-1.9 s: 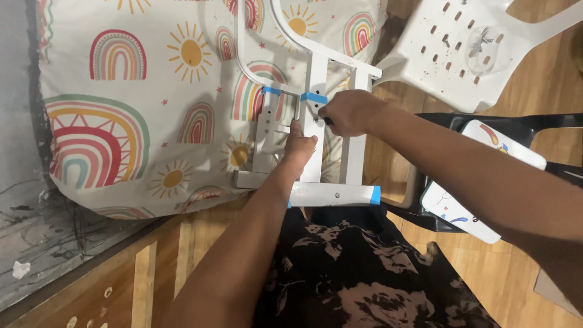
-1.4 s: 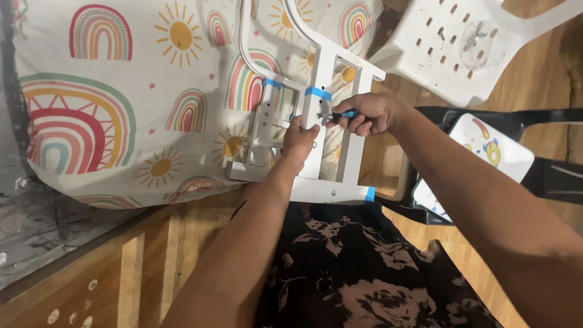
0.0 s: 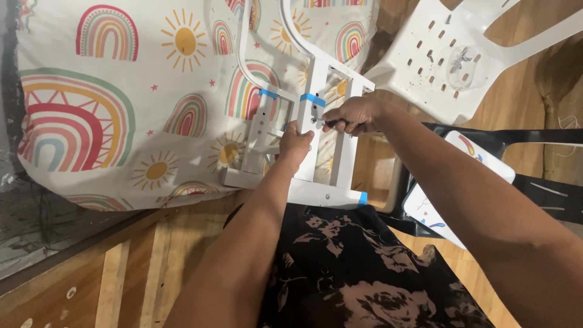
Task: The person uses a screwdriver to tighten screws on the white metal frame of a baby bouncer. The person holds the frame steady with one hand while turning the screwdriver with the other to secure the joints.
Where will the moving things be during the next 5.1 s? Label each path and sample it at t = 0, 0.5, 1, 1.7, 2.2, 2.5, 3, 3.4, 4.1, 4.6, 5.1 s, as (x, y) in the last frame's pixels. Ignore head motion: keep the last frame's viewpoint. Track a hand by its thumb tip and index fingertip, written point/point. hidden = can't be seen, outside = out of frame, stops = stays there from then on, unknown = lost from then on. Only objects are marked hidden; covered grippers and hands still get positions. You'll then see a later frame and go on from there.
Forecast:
blue and black screwdriver: (333, 122) (325, 119) (336, 123) (316, 117) (337, 120) (332, 122) (325, 119) (336, 117) (326, 119) (327, 119) (319, 120)
right hand: (323, 118)/(326, 132) (327, 130)/(328, 118) (324, 121)/(320, 133) (333, 122)/(322, 121) (332, 114)/(327, 125) (326, 118)/(325, 128) (335, 127)/(326, 119) (326, 113)/(330, 125) (330, 126)/(336, 118) (320, 117)/(321, 124) (324, 127)/(318, 121)

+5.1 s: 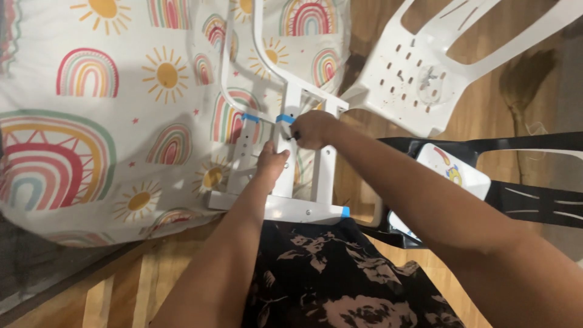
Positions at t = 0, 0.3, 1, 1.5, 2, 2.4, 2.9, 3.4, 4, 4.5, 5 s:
blue and black screwdriver: (296, 136) (301, 136) (303, 136) (307, 134) (309, 134) (293, 133) (309, 132) (308, 135) (308, 136) (317, 132) (298, 133)
right hand: (301, 142)/(296, 137) (302, 151)/(299, 138) (294, 138)/(298, 142) (298, 135)/(306, 139) (305, 136)/(299, 136) (310, 138)/(295, 136) (300, 128)/(300, 138) (300, 139)/(302, 141) (302, 139)/(299, 139) (307, 132)/(304, 144) (314, 138)/(313, 135)

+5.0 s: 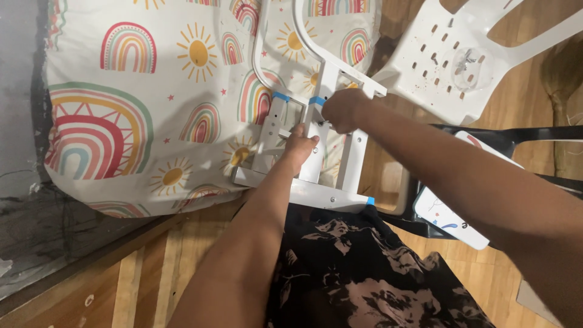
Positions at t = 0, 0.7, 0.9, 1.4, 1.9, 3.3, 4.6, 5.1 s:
blue and black screwdriver: (324, 121) (343, 124) (343, 124) (319, 125) (346, 125) (350, 122) (345, 120) (330, 117)
right hand: (340, 127)/(340, 124) (332, 116)/(328, 130) (328, 120)/(328, 131) (337, 130)/(330, 127) (336, 121)/(332, 131) (338, 120)/(340, 132) (331, 120)/(335, 130) (331, 125)/(347, 122)

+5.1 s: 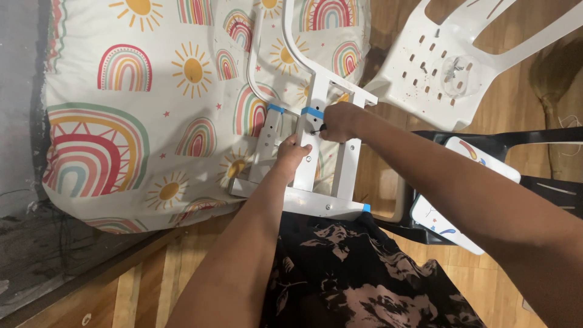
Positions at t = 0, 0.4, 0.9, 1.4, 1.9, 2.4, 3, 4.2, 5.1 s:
blue and black screwdriver: (322, 128) (322, 130) (335, 133) (316, 129) (330, 129) (333, 132) (317, 131) (320, 127) (331, 127)
left hand: (310, 148)/(309, 141) (310, 148)/(306, 142) (312, 146)/(304, 135) (309, 146)/(303, 135) (312, 146)/(305, 137) (312, 148)/(304, 137) (311, 147)/(300, 135) (310, 145)/(301, 133) (311, 119)/(300, 126)
right hand: (323, 136)/(338, 133) (329, 139)/(329, 132) (325, 131)/(327, 144) (328, 133)/(330, 131) (317, 127)/(327, 133) (318, 131)/(320, 141) (332, 138)/(327, 131) (327, 138)/(337, 128) (327, 135)/(329, 130)

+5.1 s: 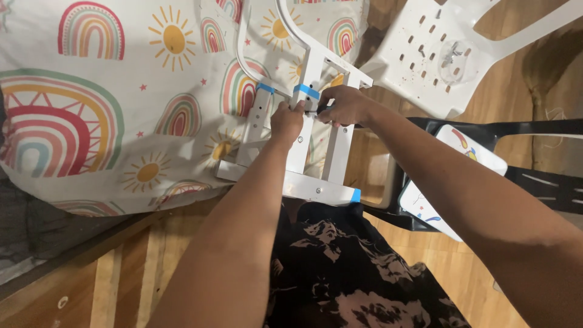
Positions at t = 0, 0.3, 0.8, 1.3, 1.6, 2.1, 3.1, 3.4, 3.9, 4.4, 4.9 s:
blue and black screwdriver: (324, 111) (326, 109) (325, 108) (301, 110) (313, 113) (329, 113) (308, 112) (320, 109) (315, 99) (327, 111) (316, 107)
left hand: (302, 100)/(291, 108) (302, 104)/(293, 115) (299, 105)/(296, 122) (295, 105)/(294, 120) (297, 108)/(295, 122) (303, 110)/(299, 120) (299, 110)/(296, 122) stops
right hand: (320, 120)/(323, 114) (314, 108)/(314, 116) (311, 110)/(310, 119) (321, 120)/(319, 118) (320, 122)/(319, 123) (317, 113)/(318, 125) (327, 118)/(330, 115) (326, 120)/(332, 118) (312, 116)/(327, 115) (319, 104)/(325, 121) (313, 115)/(327, 114)

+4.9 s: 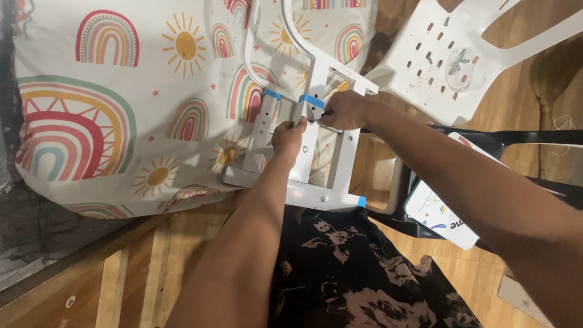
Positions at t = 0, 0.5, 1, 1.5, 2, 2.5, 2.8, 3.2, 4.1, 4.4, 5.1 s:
blue and black screwdriver: (325, 115) (325, 114) (328, 119) (322, 117) (327, 119) (331, 123) (319, 116) (326, 117) (323, 118) (326, 112) (318, 102)
right hand: (321, 123)/(335, 121) (326, 122)/(328, 121) (321, 115)/(329, 123) (320, 129)/(336, 122) (321, 129)/(331, 122) (317, 118)/(329, 132) (325, 123)/(336, 119) (322, 112)/(329, 125) (321, 129)/(335, 122) (321, 125)/(337, 122) (329, 116)/(322, 114)

